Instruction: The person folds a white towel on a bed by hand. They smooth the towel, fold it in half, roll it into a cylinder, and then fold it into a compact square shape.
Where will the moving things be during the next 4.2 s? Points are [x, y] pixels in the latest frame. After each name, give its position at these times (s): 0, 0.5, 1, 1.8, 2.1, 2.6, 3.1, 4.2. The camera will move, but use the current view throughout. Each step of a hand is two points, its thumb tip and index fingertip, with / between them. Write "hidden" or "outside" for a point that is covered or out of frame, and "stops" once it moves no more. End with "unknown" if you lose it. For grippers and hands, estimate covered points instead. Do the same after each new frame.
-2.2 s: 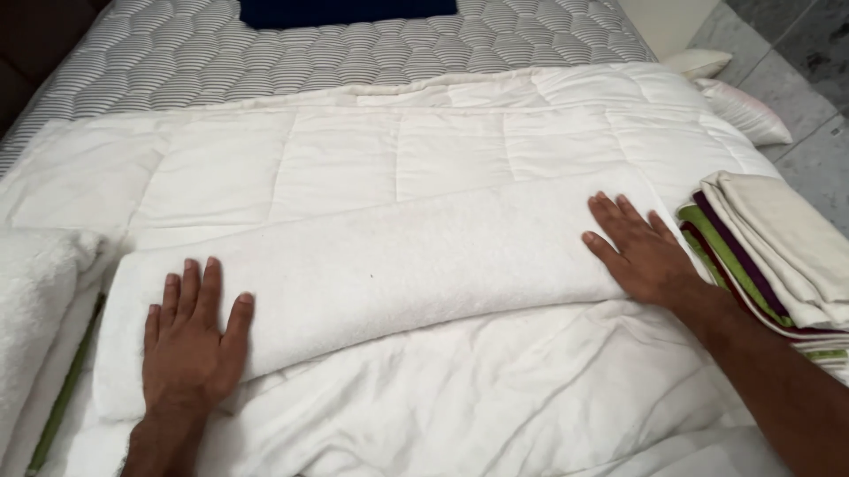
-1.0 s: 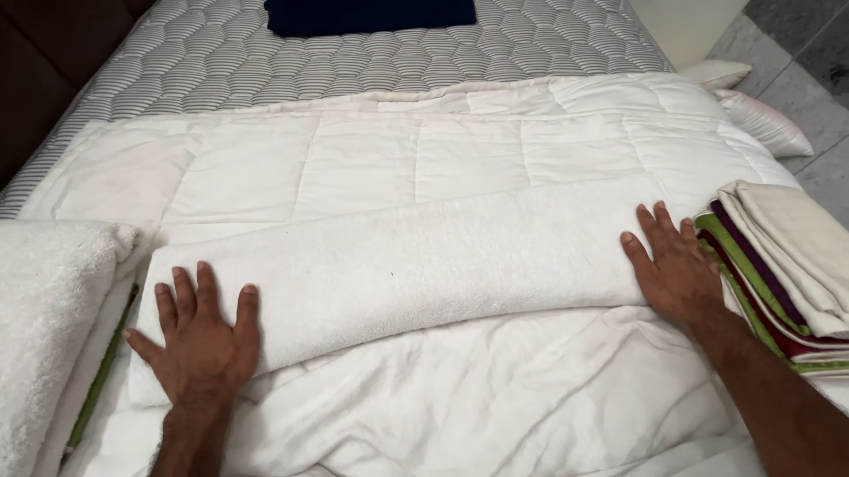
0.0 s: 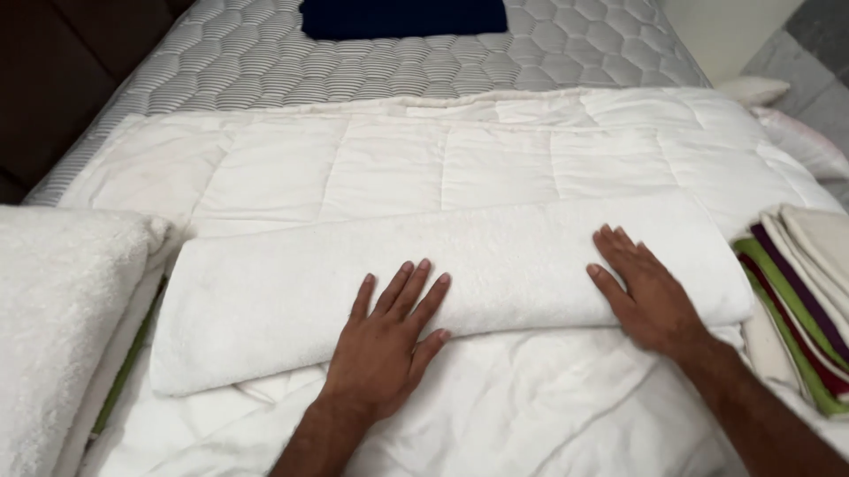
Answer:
left hand: [426, 320]/[417, 266] [314, 281]/[273, 246] [288, 279]/[254, 232] [329, 270]/[315, 219] [289, 242]/[271, 203] [256, 243]/[221, 202] [227, 328]/[227, 284] [164, 317]/[139, 270]
right hand: [599, 268]/[604, 234] [594, 264]/[601, 235] [625, 254]/[647, 217] [619, 249]/[632, 209] [612, 224]/[620, 194] [666, 228]/[657, 205] [671, 281]/[676, 238] [679, 292]/[677, 251]

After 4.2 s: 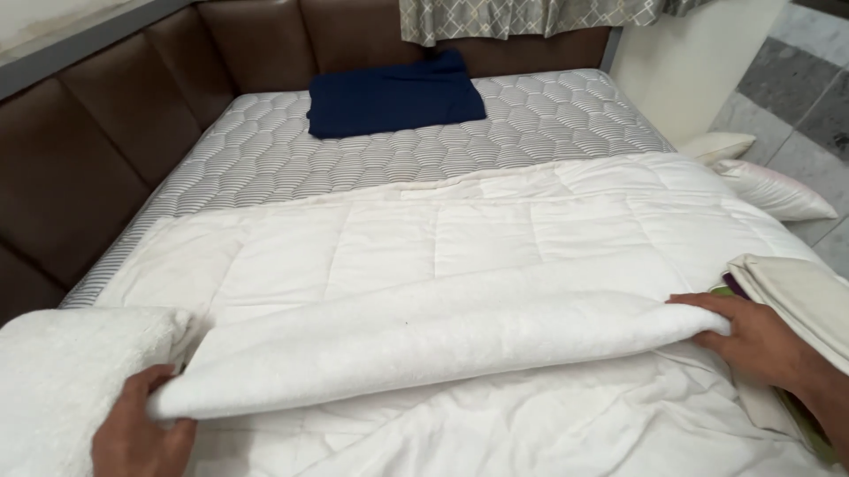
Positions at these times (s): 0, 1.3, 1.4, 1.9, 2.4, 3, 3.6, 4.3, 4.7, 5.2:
white towel: [444, 334] [489, 379] [490, 375] [483, 384] [483, 384] [483, 384] [483, 384] [483, 384] [478, 385] [489, 382]
left hand: [194, 409]/[173, 365] [195, 390]/[168, 386] [205, 393]/[180, 384] [315, 376]/[288, 335] [360, 386]/[346, 339] [246, 410]/[178, 403] [269, 403]/[216, 380] [282, 408]/[249, 377] [399, 368]/[364, 328] [542, 345]/[498, 309]
right hand: [683, 342]/[674, 302] [701, 283]/[729, 268] [695, 285]/[723, 270] [617, 323]/[638, 286] [622, 325]/[631, 288] [638, 329]/[650, 291] [655, 317]/[683, 288] [680, 308]/[713, 322] [689, 324]/[738, 312] [709, 318]/[738, 323]

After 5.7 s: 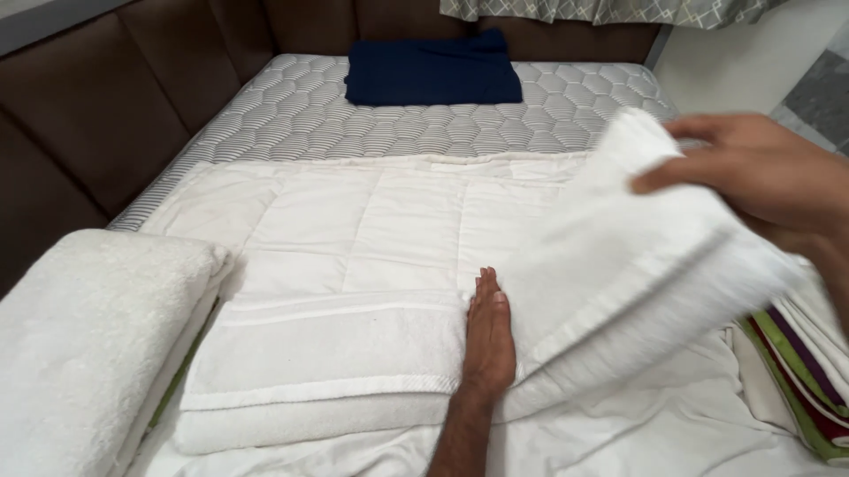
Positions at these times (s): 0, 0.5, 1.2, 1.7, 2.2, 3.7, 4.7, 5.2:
white towel: [501, 338] [421, 332] [370, 323] [350, 322] [346, 352] [346, 352] [351, 350] [381, 341]
left hand: [497, 294]/[488, 270] [277, 260]/[352, 262] [256, 300]/[242, 310] [236, 300]/[204, 304] [316, 310]/[301, 273] [326, 313]/[300, 276] [272, 307]/[201, 334] [277, 296]/[234, 319]
right hand: [632, 192]/[656, 153] [320, 221]/[356, 151] [397, 285]/[399, 260] [357, 279]/[360, 259] [335, 325]/[340, 283] [370, 328]/[382, 285] [414, 326]/[473, 293] [456, 307]/[506, 290]

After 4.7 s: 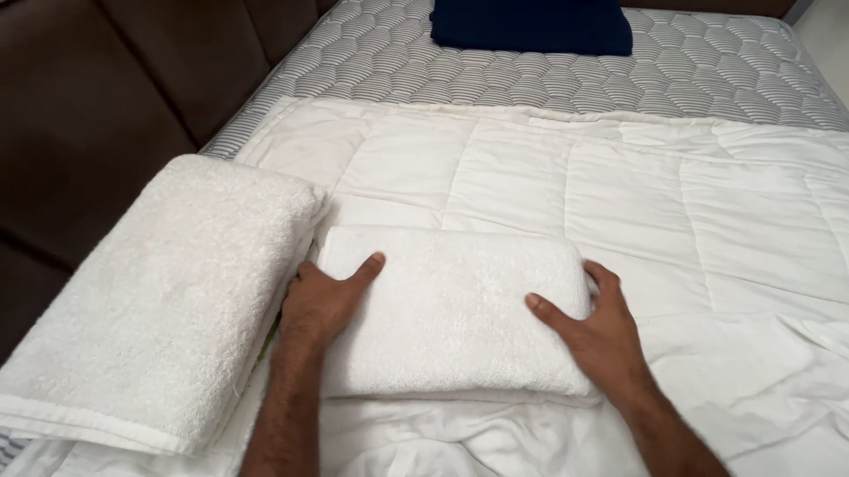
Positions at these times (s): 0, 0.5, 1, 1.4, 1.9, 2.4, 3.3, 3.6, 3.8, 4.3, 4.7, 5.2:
white towel: [454, 313] [490, 309] outside [666, 317] [569, 330] [600, 344] [554, 339] [554, 339] [554, 339] [547, 342] [547, 320] [567, 217]
left hand: [383, 260]/[306, 278] [391, 250]/[339, 267] [626, 170]/[581, 182] [470, 296]/[474, 324] [435, 310]/[438, 321] [492, 282]/[451, 277] [539, 327]/[507, 270] [530, 344]/[508, 277] [527, 357]/[509, 291] [461, 294]/[427, 272] [466, 316]/[441, 281] [519, 188]/[493, 122]
right hand: [529, 298]/[587, 270] [581, 283]/[622, 270] outside [488, 375]/[521, 291] [636, 288]/[629, 253] [694, 312]/[713, 329] [597, 299]/[605, 250] [548, 319]/[552, 259] [551, 321]/[560, 263] [597, 290]/[582, 237] [625, 292]/[576, 249] [739, 101]/[702, 69]

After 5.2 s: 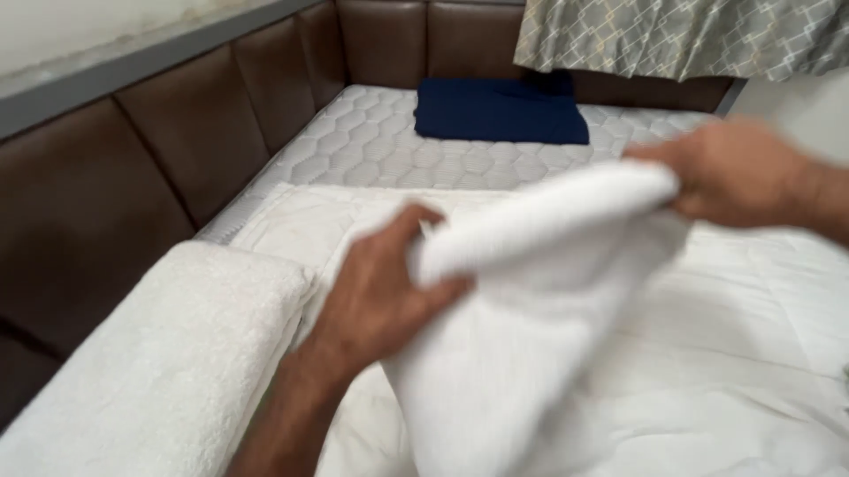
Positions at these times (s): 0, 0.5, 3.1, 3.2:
white towel: [524, 311] [615, 344] [568, 424] [568, 424]
left hand: [475, 294]/[453, 237] [446, 401]/[453, 365] [299, 381]/[269, 361] [309, 377]/[278, 358]

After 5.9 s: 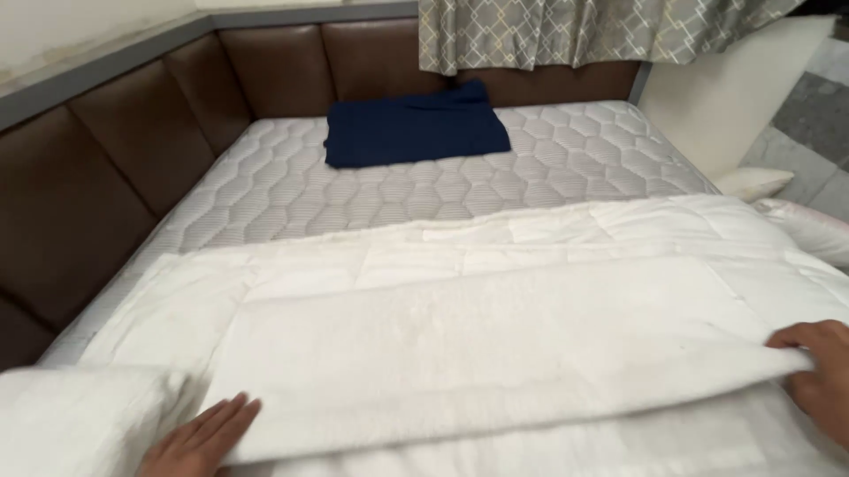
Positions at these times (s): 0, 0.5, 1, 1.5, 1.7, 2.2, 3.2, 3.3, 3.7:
white towel: [497, 355] [514, 396] [508, 417] [494, 426] stops
left hand: [252, 448]/[257, 401] outside/[212, 458] outside outside/[273, 449] outside/[274, 446] [369, 424]/[336, 374] [478, 416]/[445, 363] [466, 430]/[432, 373] [428, 441]/[388, 382]
right hand: [804, 381]/[775, 352] [843, 420]/[833, 405] outside/[816, 454] [702, 444]/[725, 386] [727, 449]/[762, 398] [630, 406]/[640, 349] [522, 400]/[536, 347] [531, 408]/[555, 352] [565, 413]/[599, 360]

